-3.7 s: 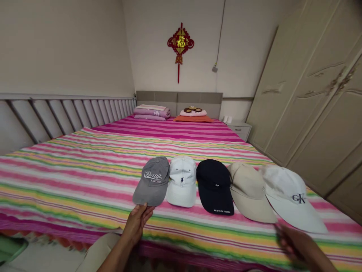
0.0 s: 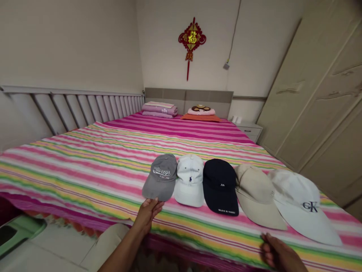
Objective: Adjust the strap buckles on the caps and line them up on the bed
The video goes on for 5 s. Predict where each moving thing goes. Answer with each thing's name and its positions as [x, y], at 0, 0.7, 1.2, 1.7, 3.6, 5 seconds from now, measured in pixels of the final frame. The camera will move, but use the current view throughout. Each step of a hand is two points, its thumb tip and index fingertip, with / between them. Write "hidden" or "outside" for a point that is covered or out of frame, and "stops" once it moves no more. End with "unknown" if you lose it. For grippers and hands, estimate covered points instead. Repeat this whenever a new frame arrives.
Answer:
left hand: [159, 198]/[156, 200] [163, 201]/[161, 204] [175, 204]/[176, 201] [176, 205]/[178, 200] [179, 231]/[174, 233] [163, 211]/[158, 190]
right hand: [262, 232]/[264, 237] [223, 233]/[225, 241] [226, 213]/[226, 221] [224, 209]/[225, 217] [228, 238]/[238, 254] [258, 242]/[261, 215]

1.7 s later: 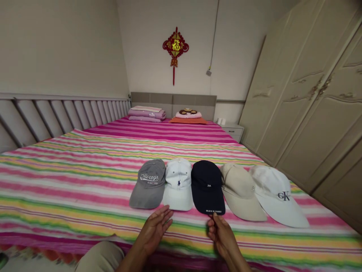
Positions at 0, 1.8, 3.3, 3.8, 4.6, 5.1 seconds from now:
gray cap with white script: [149, 183] [149, 183] [149, 183] [149, 183] [180, 253] [183, 244]
left hand: [165, 213]/[167, 207] [169, 240]/[163, 243] [149, 221]/[143, 199] [141, 207]/[139, 205] [141, 263]/[155, 252] [153, 240]/[168, 222]
right hand: [212, 210]/[214, 218] [216, 239]/[225, 253] [238, 238]/[239, 211] unknown

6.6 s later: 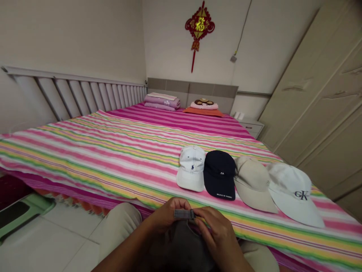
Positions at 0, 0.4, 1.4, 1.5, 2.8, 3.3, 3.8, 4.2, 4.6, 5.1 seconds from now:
gray cap with white script: [187, 246] [184, 245] [185, 248] [185, 247] [188, 245] [170, 216] [146, 167] stops
white cap with polo logo: [191, 168] [191, 168] [191, 168] [191, 168] [191, 168] [191, 168] [188, 169] [189, 168] [187, 188] [189, 229]
left hand: [192, 214]/[189, 215] [194, 219]/[188, 218] [191, 213]/[186, 217] [191, 214]/[186, 217] [185, 212]/[184, 215] [154, 174]/[153, 176] [142, 136]/[140, 136] [168, 163]/[171, 163] [175, 164]/[179, 159] [195, 201]/[204, 197]
right hand: [199, 219]/[192, 213] [200, 219]/[193, 216] [197, 216]/[189, 208] [198, 221]/[187, 210] [204, 204]/[197, 205] [192, 179]/[193, 185] [189, 151]/[193, 143] [197, 155]/[194, 154] [212, 203]/[204, 194] [204, 195]/[197, 183]

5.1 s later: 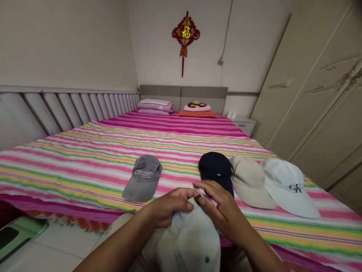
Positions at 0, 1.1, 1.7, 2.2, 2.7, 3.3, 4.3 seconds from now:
white cap with polo logo: [189, 238] [190, 241] [190, 240] [184, 231] [149, 189] [149, 177] [135, 196]
black cap with brim lettering: [216, 170] [216, 170] [216, 170] [216, 170] [216, 170] [216, 170] [198, 222]
left hand: [192, 208]/[201, 203] [196, 204]/[193, 209] [189, 202]/[187, 204] [174, 197]/[176, 188] [142, 152]/[144, 145] [151, 166]/[152, 158] [188, 191]/[191, 185]
right hand: [201, 201]/[193, 189] [199, 193]/[200, 205] [197, 188]/[199, 188] [201, 179]/[204, 181] [181, 159]/[181, 153] [218, 203]/[220, 206] [218, 220]/[221, 227]

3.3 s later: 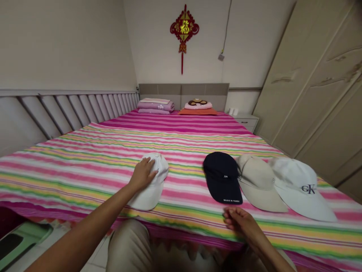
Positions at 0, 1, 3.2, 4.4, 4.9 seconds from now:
white cap with polo logo: [152, 181] [138, 205] stops
black cap with brim lettering: [222, 177] [211, 233] [153, 173] stops
beige cap: [260, 183] [260, 183] [260, 183] [207, 237] [210, 250]
left hand: [154, 169]/[154, 160] [195, 198]/[198, 191] [142, 140]/[139, 139] [197, 210]/[208, 206] [195, 219]/[202, 205]
right hand: [226, 207]/[228, 211] [228, 227]/[231, 234] [271, 208]/[276, 210] [235, 208]/[227, 206] [226, 210]/[227, 217]

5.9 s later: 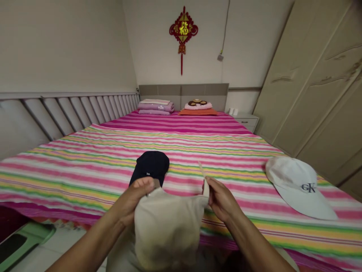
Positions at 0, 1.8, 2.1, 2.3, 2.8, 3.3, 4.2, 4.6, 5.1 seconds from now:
beige cap: [169, 225] [149, 167] [148, 173] stops
white CK cap: [299, 186] [299, 186] [284, 171] [248, 161] [215, 222] [206, 237] [178, 230] [155, 215] [142, 172]
left hand: [157, 185]/[153, 191] [161, 190]/[167, 184] [185, 217]/[191, 208] [195, 198]/[197, 189] [197, 190]/[197, 187] [199, 201]/[199, 209] [163, 184]/[162, 189] [136, 176]/[138, 172] [133, 140]/[133, 140]

